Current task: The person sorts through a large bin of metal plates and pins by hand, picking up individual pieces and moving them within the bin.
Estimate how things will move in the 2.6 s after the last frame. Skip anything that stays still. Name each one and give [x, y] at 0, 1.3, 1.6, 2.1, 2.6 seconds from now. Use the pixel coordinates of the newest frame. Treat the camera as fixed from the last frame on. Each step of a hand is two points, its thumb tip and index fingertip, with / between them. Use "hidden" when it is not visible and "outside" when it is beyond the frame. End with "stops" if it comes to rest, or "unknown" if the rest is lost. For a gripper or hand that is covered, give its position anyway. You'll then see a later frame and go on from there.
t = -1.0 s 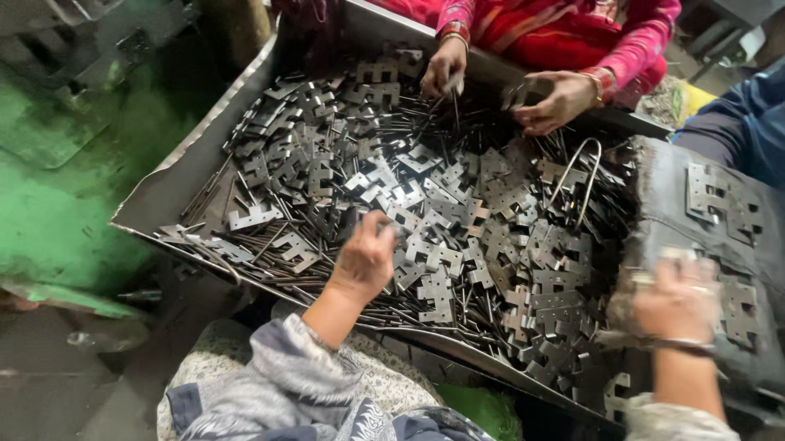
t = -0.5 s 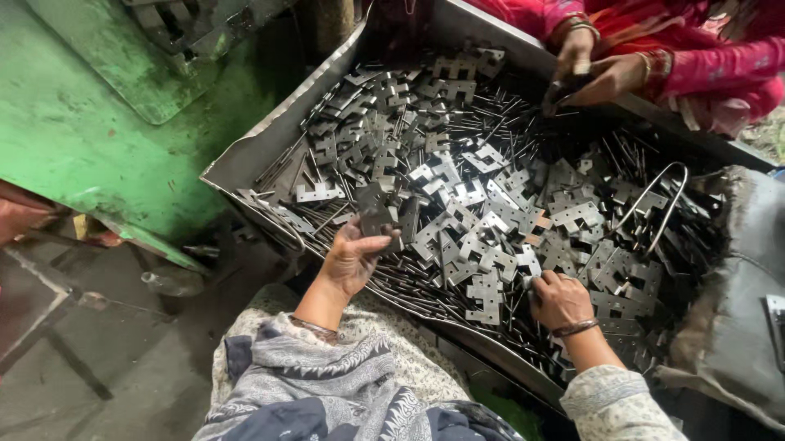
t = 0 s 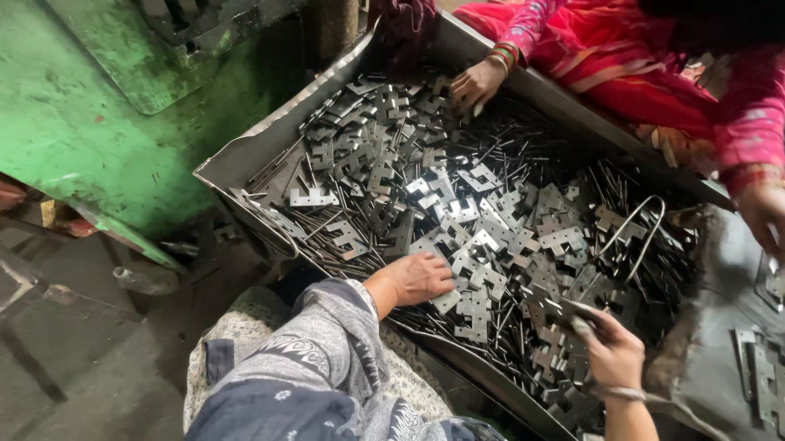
notched metal hinge plate: [554, 310] [777, 359] outside hidden hidden
notched metal hinge plate: hidden hidden [458, 235] [345, 184] [546, 322]
left hand: [446, 288]/[450, 284] [412, 257]/[418, 243] [446, 258]/[446, 259] [367, 211]/[358, 186] [383, 253]/[388, 249]
right hand: [580, 324]/[583, 307] outside [585, 307]/[600, 282] [582, 290]/[592, 282] [563, 345]/[554, 312]

